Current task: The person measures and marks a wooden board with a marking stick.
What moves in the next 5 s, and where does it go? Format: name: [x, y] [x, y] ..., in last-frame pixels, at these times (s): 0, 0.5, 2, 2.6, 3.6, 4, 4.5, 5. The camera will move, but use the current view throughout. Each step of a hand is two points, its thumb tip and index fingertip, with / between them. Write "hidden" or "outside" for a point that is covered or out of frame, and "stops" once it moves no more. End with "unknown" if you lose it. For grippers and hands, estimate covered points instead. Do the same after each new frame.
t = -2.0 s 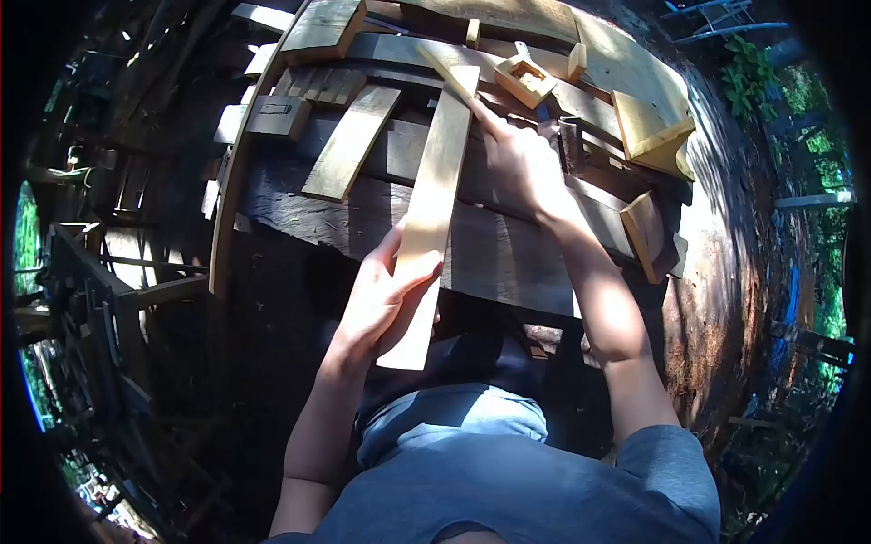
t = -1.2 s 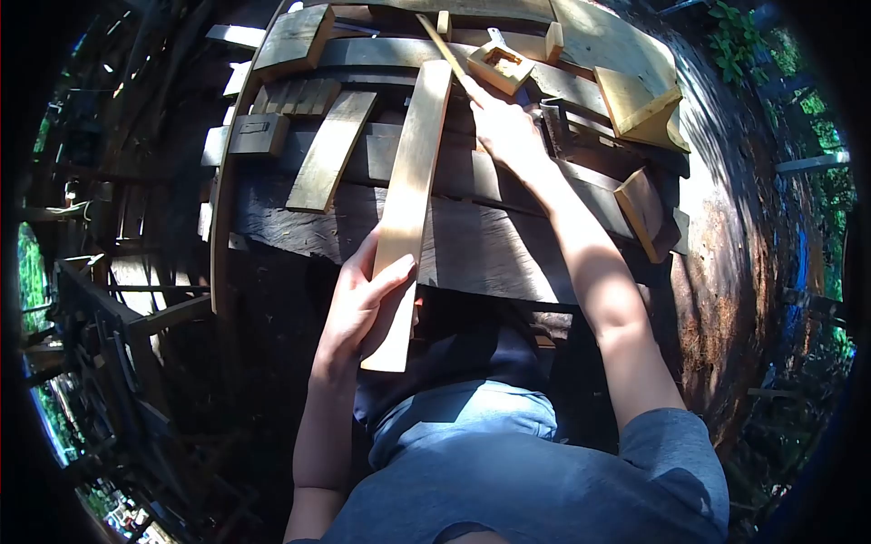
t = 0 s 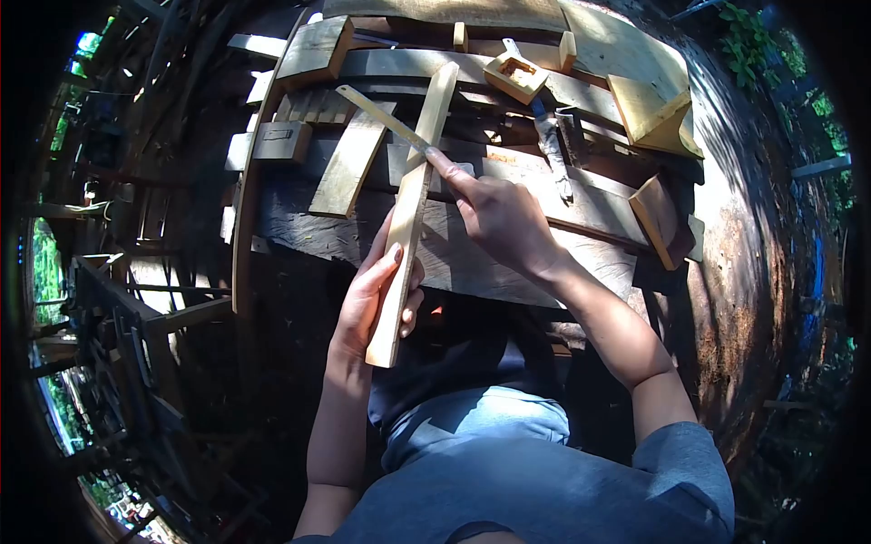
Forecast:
long narrow pale wooden board: [410, 204] [403, 210] [403, 215] [402, 213] [406, 219] [405, 221] [401, 224] [403, 215]
thin flat yellow blade tool: [392, 124] [382, 144] [375, 165] [406, 88] [380, 162] [376, 180] [372, 178] [381, 162]
left hand: [394, 248]/[398, 212] [389, 247]/[397, 212] [378, 244]/[397, 213] [362, 295]/[393, 295] [377, 296]/[396, 264] [381, 296]/[398, 281] [376, 294]/[399, 288] [371, 293]/[396, 289]
right hand: [458, 193]/[434, 144] [460, 223]/[430, 176] [450, 254]/[425, 205] [448, 144]/[435, 108] [459, 243]/[432, 197] [460, 263]/[427, 215] [455, 264]/[423, 216] [455, 249]/[432, 202]

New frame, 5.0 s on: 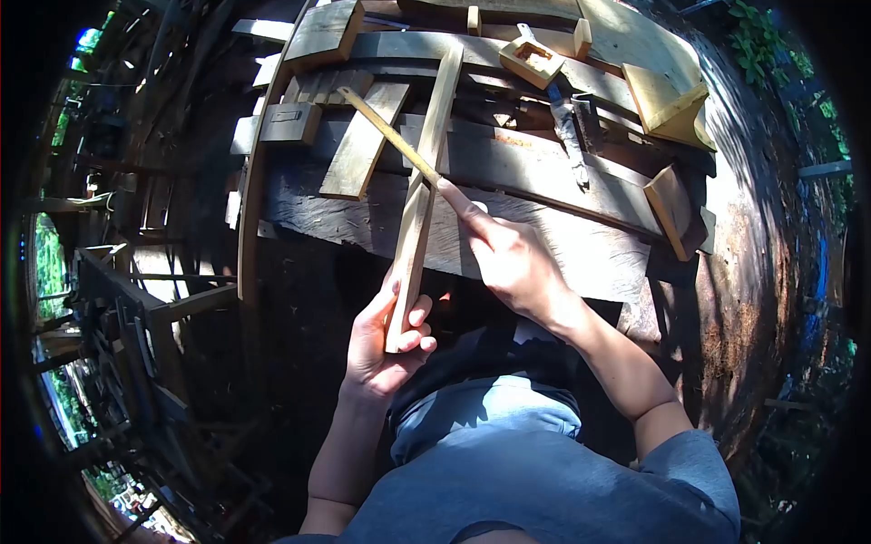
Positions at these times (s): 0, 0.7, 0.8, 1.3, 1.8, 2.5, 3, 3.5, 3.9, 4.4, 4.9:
thin flat yellow blade tool: [397, 141] [419, 59] [413, 69] [409, 68] [398, 68] [349, 224] [355, 200] [373, 140] [411, 59] [426, 44] [416, 43]
left hand: [385, 278]/[412, 273] [377, 275]/[404, 270] [370, 270]/[396, 270] [371, 274]/[393, 254] [372, 274]/[395, 256] [376, 271]/[403, 274] [385, 274]/[399, 272] [379, 268]/[402, 265] [378, 269]/[404, 256] [371, 266]/[397, 256] [369, 266]/[397, 253]
right hand: [473, 233]/[449, 184] [459, 115]/[448, 78] [462, 136]/[443, 96] [457, 134]/[438, 93] [444, 134]/[430, 95] [452, 316]/[417, 268] [444, 289]/[418, 235] [453, 235]/[425, 180] [452, 126]/[445, 88] [460, 98]/[449, 67] [455, 102]/[440, 75]

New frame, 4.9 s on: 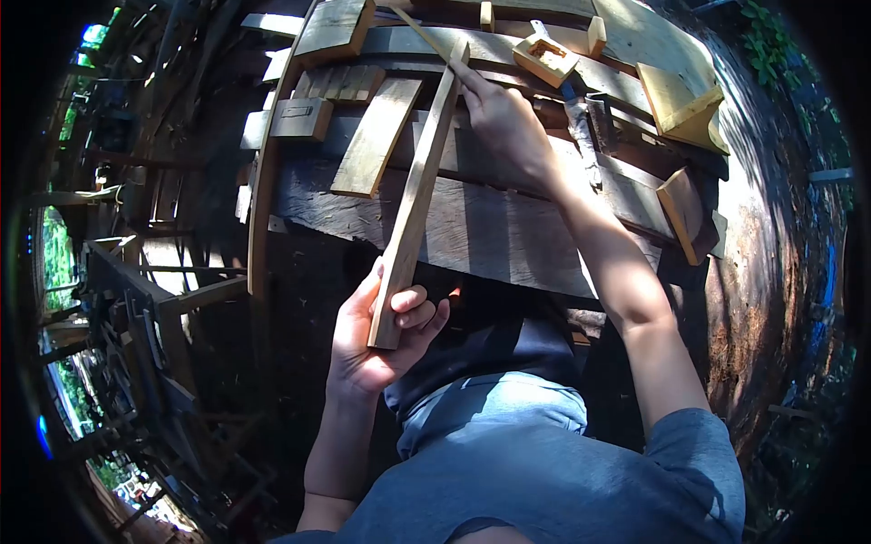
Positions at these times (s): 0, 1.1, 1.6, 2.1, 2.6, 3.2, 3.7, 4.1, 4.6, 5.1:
long narrow pale wooden board: [418, 190] [420, 190] [419, 190] [416, 194] [419, 183] [420, 191] [439, 209] [443, 218] [435, 229] [427, 225]
thin flat yellow blade tool: [429, 39] [448, 39] [433, 35] [438, 29] [448, 21] [416, 72] [413, 128] [411, 139] [402, 147] [380, 144]
left hand: [380, 265]/[408, 253] [379, 263]/[415, 258] [378, 265]/[408, 258] [379, 267]/[405, 265] [385, 267]/[408, 260] [385, 266]/[416, 261] [418, 274]/[437, 271] [426, 272]/[454, 277] [420, 273]/[449, 275] [409, 271]/[437, 265]
right hand: [468, 100]/[453, 72] [484, 91]/[476, 70] [475, 91]/[463, 61] [471, 65]/[463, 50] [484, 65]/[477, 47] [471, 149]/[459, 125] [473, 216]/[458, 188] [475, 218]/[461, 192] [476, 228]/[453, 185] [459, 215]/[433, 174]

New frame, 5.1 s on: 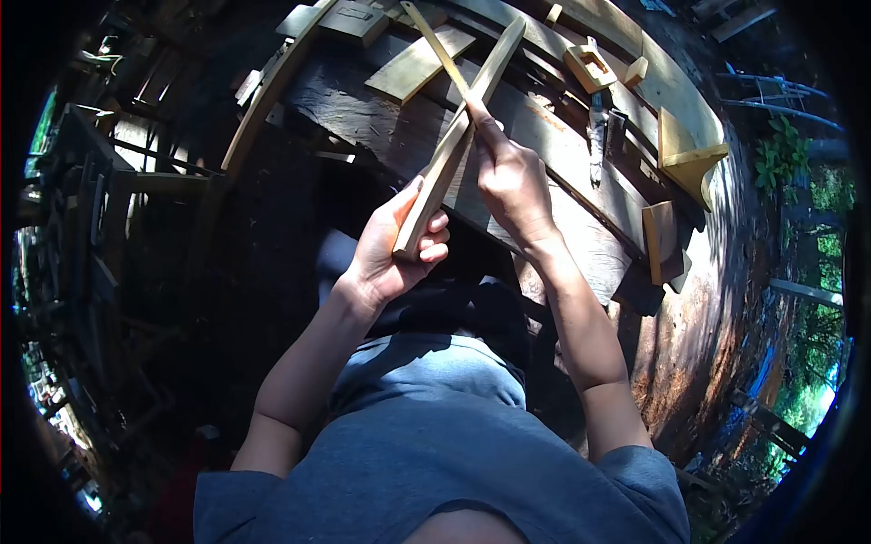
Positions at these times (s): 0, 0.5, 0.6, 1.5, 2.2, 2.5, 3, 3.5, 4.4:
long narrow pale wooden board: [453, 143] [454, 138] [451, 134] [455, 125] [452, 120] [449, 119] [454, 114] [453, 110] [453, 105]
thin flat yellow blade tool: [444, 57] [465, 48] [467, 48] [460, 34] [404, 102] [461, 17] [493, 11] [502, 6] [501, 1]
left hand: [417, 179]/[447, 183] [417, 177]/[440, 178] [412, 176]/[439, 178] [409, 178]/[434, 162] [402, 172]/[426, 163] [395, 170]/[422, 160] [402, 167]/[422, 154] [396, 166]/[420, 152] [390, 163]/[415, 166]
right hand: [484, 147]/[476, 103] [499, 131]/[494, 103] [486, 151]/[478, 122] [494, 113]/[487, 86] [473, 210]/[454, 150] [491, 100]/[482, 59] [512, 80]/[507, 42] [518, 65]/[516, 36] [520, 53]/[515, 28]

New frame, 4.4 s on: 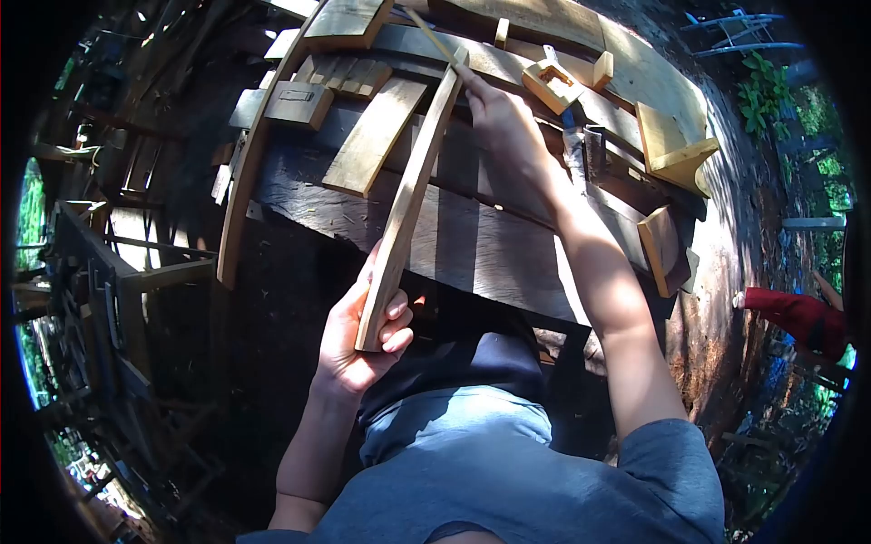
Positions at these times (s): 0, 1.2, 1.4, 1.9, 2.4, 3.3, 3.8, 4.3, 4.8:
long narrow pale wooden board: [412, 190] [436, 218] [449, 237] [389, 203] [469, 203] [439, 208] [438, 207] [439, 208] [428, 204]
thin flat yellow blade tool: [437, 42] [527, 34] [583, 71] [550, 149] [602, 165] [450, 99] [465, 78] [477, 57] [435, 106]
left hand: [366, 269]/[390, 266] [321, 332]/[359, 328] [280, 315]/[344, 313] [407, 193]/[407, 183] [477, 268]/[471, 230] [416, 225]/[442, 237] [418, 219]/[437, 206] [423, 223]/[429, 194] [397, 264]/[413, 227]
right hand: [472, 97]/[462, 68] [570, 83]/[545, 72] [599, 127]/[589, 137] [526, 299]/[536, 239] [583, 261]/[575, 241] [490, 175]/[483, 135] [497, 141]/[491, 107] [496, 122]/[492, 94] [489, 196]/[473, 154]

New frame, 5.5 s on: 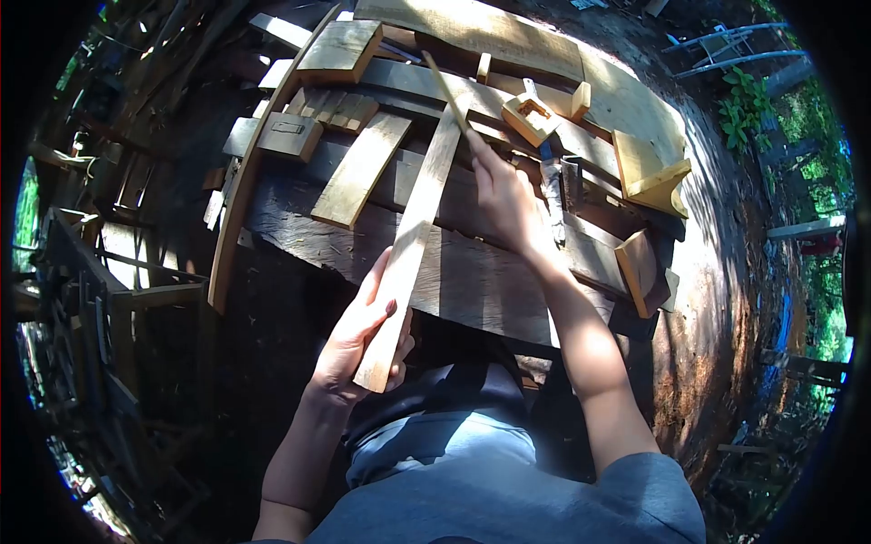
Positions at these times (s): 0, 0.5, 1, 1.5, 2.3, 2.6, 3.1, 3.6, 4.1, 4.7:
long narrow pale wooden board: [410, 242] [413, 237] [403, 227] [409, 232] [405, 233] [406, 231] [402, 234] [403, 232] [409, 228] [411, 221]
thin flat yellow blade tool: [450, 99] [466, 90] [435, 123] [427, 135] [447, 84] [442, 103] [440, 96] [451, 97] [444, 96] [434, 78]
left hand: [389, 299]/[394, 254] [386, 292]/[393, 251] [368, 291]/[387, 248] [380, 291]/[391, 251] [371, 285]/[392, 254] [376, 288]/[392, 250] [373, 287]/[390, 253] [375, 287]/[392, 252] [378, 289]/[393, 250] [364, 284]/[397, 275]
right hand: [480, 167]/[474, 136] [487, 153]/[483, 136] [470, 195]/[464, 152] [470, 222]/[461, 175] [471, 144]/[465, 112] [474, 173]/[466, 142] [474, 166]/[466, 130] [482, 166]/[475, 140] [477, 160]/[470, 126] [462, 141]/[459, 108]

